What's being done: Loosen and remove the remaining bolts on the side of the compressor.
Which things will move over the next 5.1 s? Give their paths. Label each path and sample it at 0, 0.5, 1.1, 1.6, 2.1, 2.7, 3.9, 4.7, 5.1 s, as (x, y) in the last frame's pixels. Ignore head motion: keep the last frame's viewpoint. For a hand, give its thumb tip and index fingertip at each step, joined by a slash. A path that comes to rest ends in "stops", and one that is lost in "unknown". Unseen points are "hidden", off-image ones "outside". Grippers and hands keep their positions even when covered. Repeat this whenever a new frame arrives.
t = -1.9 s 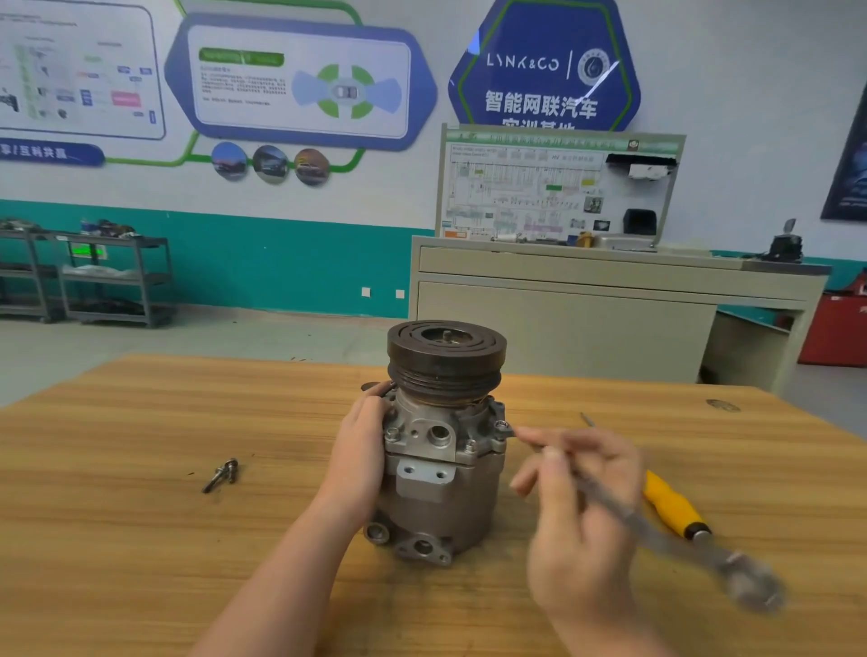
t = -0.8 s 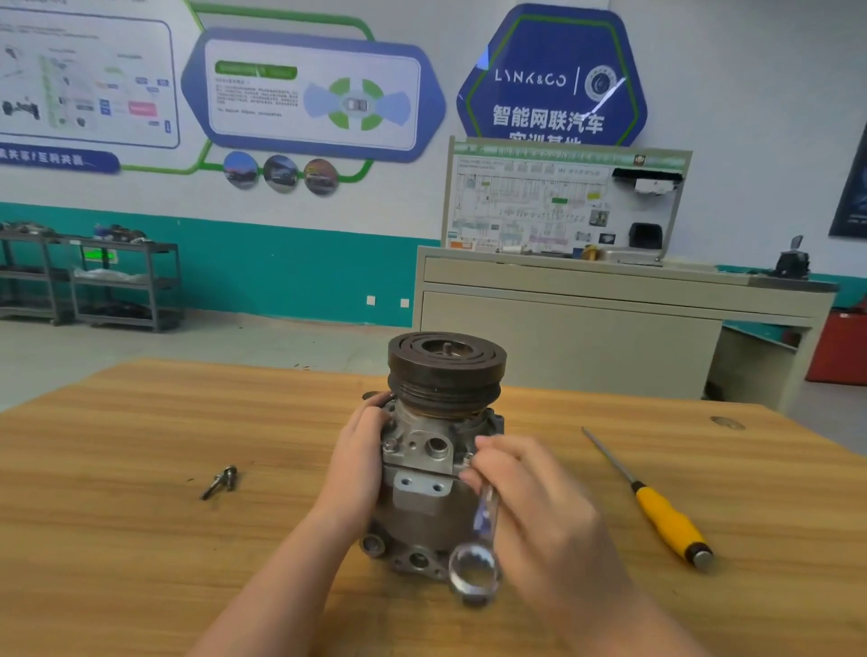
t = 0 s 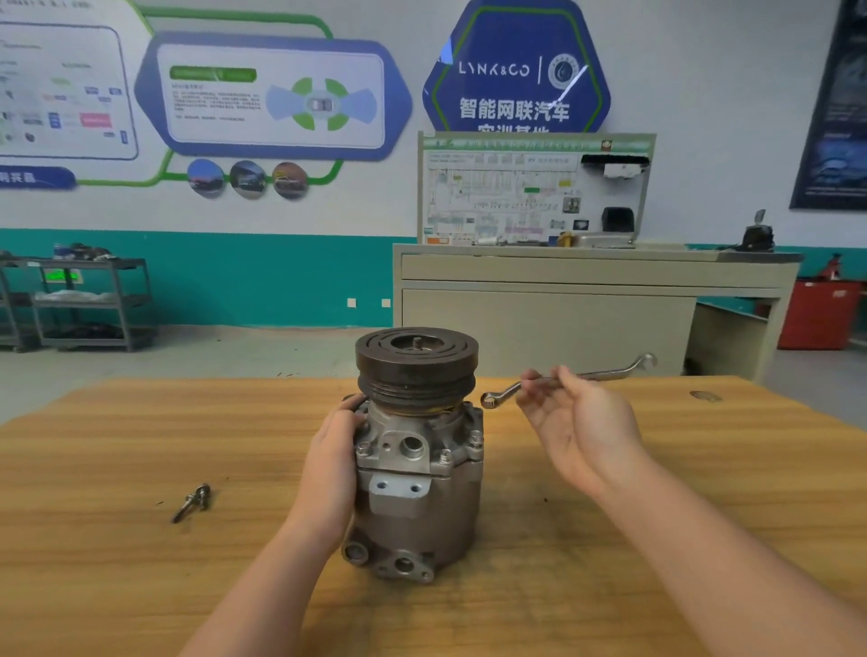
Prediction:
silver offset ring wrench: (572, 378) (589, 368) (541, 392) (420, 514) (536, 393) (592, 361) (581, 361) (624, 447) (534, 376)
right hand: (556, 369)/(550, 370) (525, 373)/(522, 380) (490, 399)/(485, 401) (431, 458)/(436, 452) (524, 379)/(521, 384) (535, 363)/(523, 368) (564, 351)/(552, 362) (585, 410)/(583, 409) (532, 365)/(522, 374)

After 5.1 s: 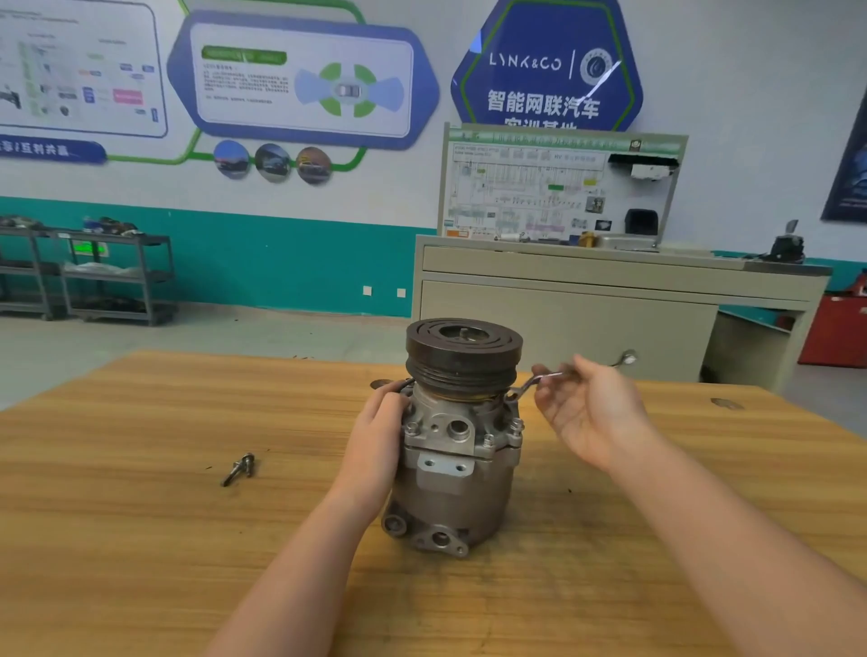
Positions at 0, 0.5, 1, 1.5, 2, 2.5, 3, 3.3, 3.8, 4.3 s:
silver offset ring wrench: (572, 373) (619, 372) (614, 482) (573, 385) (661, 373) (643, 427) (591, 396) (649, 384) (645, 405) (670, 425)
right hand: (569, 362)/(561, 369) (578, 367)/(560, 373) (553, 427)/(546, 420) (557, 373)/(559, 376) (628, 355)/(618, 367) (605, 391)/(575, 397) (591, 384)/(580, 383) (634, 365)/(619, 376) (601, 383)/(588, 383) (630, 385)/(620, 392)

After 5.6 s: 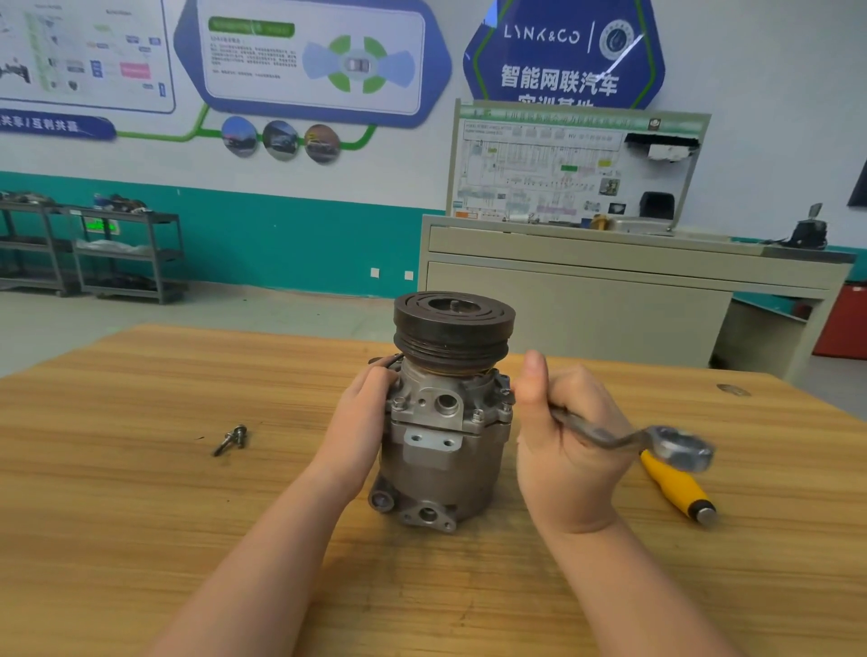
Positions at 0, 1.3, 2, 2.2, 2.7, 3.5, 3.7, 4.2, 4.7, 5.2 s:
silver offset ring wrench: (589, 428) (572, 362) (637, 377) (566, 386) (553, 391) (571, 394) stops
left hand: (392, 374)/(417, 367) (393, 375)/(416, 364) (392, 375)/(418, 371) (389, 374)/(415, 368) (393, 375)/(423, 363) (393, 376)/(422, 373) (394, 376)/(417, 366) (396, 375)/(419, 372) (389, 372)/(418, 364) (497, 411)/(491, 377)
right hand: (540, 358)/(528, 415) (535, 355)/(515, 367) (618, 340)/(603, 363) (501, 387)/(513, 383) (499, 394)/(500, 395) (498, 396)/(506, 399) (491, 398)/(507, 396) (493, 400)/(495, 391) (491, 399)/(512, 401) (493, 399)/(505, 394)

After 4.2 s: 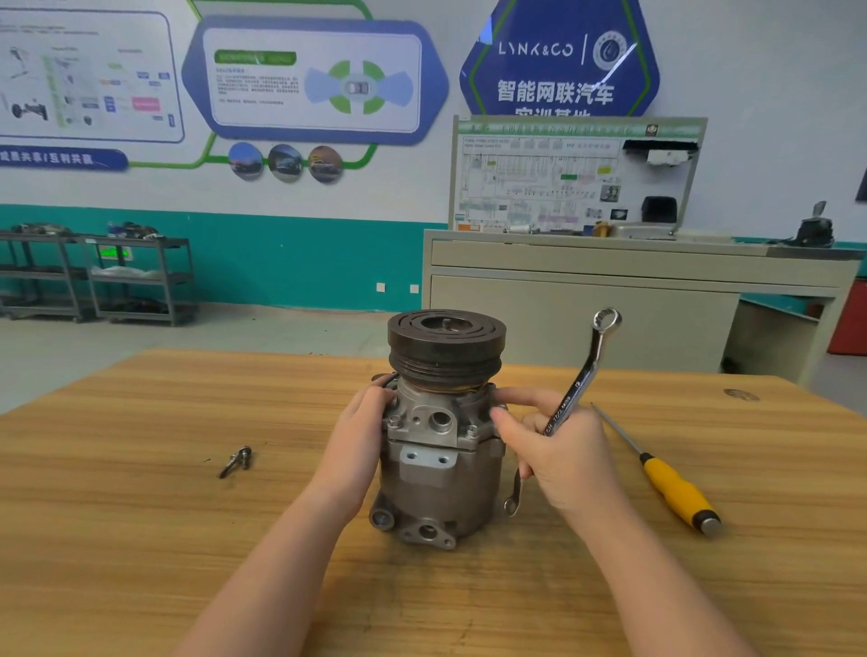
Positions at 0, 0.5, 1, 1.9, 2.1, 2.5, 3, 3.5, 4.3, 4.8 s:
silver offset ring wrench: (564, 409) (567, 408) (564, 410) (568, 410) (565, 411) (572, 410) (562, 412) (590, 401) (603, 406) (621, 413)
short steel flange bolt: (499, 410) (498, 411) (500, 408) (502, 409) (500, 409) (505, 411) (500, 410) (498, 417) (307, 445) (257, 452)
left hand: (392, 393)/(416, 389) (387, 390)/(415, 381) (490, 427)/(484, 393) (480, 420)/(481, 413) (477, 420)/(479, 413) (477, 422)/(481, 415) (481, 421)/(482, 414) (500, 420)/(482, 407) (213, 433)/(207, 455) (219, 451)/(210, 471)
right hand: (488, 415)/(490, 406) (487, 414)/(507, 416) (488, 414)/(499, 409) (495, 413)/(499, 413) (489, 410)/(506, 410) (500, 406)/(502, 412) (488, 409)/(498, 407) (498, 398)/(494, 397) (553, 392)/(541, 340) (564, 402)/(554, 359)

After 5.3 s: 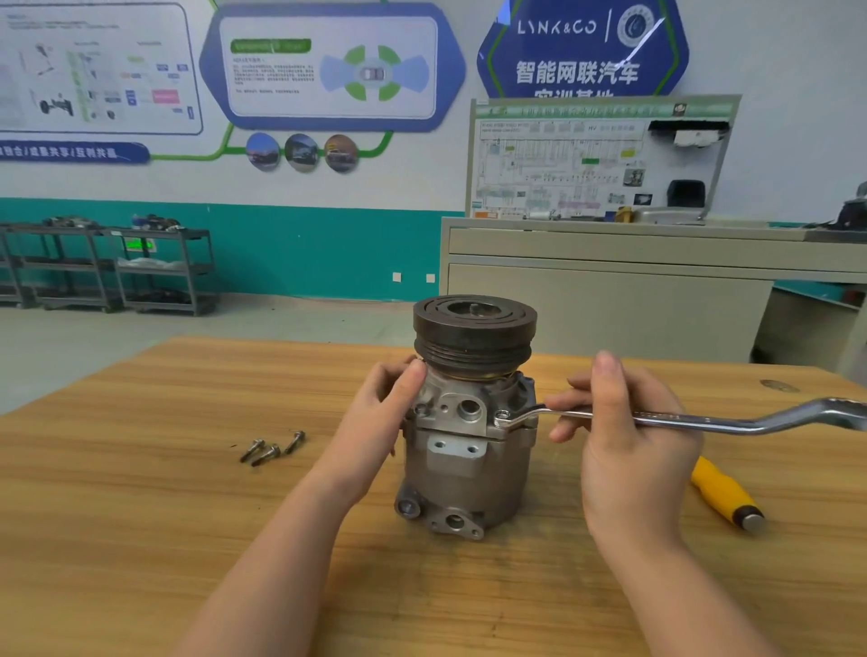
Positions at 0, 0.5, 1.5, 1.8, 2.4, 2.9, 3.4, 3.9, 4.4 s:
silver offset ring wrench: (671, 421) (670, 405) (649, 376) (571, 449) (678, 421) (652, 364) (657, 400) (672, 401) (661, 374)
left hand: (425, 362)/(431, 367) (448, 384)/(427, 343) (441, 375)/(417, 345) (445, 373)/(420, 344) (440, 373)/(420, 345) (440, 373)/(422, 345) (441, 373)/(423, 345) (439, 373)/(421, 344) (427, 366)/(419, 346)
right hand: (610, 353)/(572, 379) (629, 362)/(607, 355) (595, 357)/(581, 349) (527, 398)/(522, 376) (630, 365)/(623, 362) (622, 344)/(617, 343) (585, 362)/(583, 359) (617, 381)/(634, 362) (626, 353)/(627, 350)

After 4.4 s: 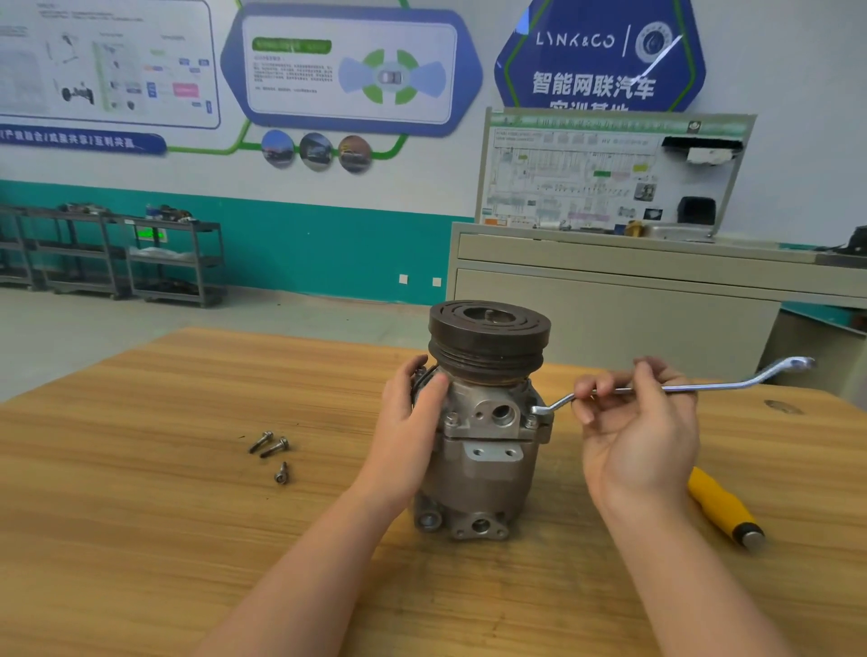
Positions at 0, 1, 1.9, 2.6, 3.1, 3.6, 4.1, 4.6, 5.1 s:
silver offset ring wrench: (671, 389) (622, 399) (690, 428) (682, 375) (653, 467) (627, 388) (690, 389) (586, 476) (675, 457)
left hand: (440, 369)/(432, 349) (404, 363)/(437, 358) (403, 361)/(432, 355) (401, 361)/(439, 361) (400, 361)/(437, 360) (398, 362)/(442, 364) (400, 361)/(442, 363) (400, 361)/(444, 364) (399, 361)/(437, 360)
right hand: (637, 367)/(638, 364) (602, 383)/(611, 383) (626, 400)/(656, 384) (628, 352)/(633, 342) (588, 402)/(587, 369) (614, 373)/(616, 373) (651, 356)/(638, 358) (556, 408)/(550, 391) (630, 393)/(627, 393)

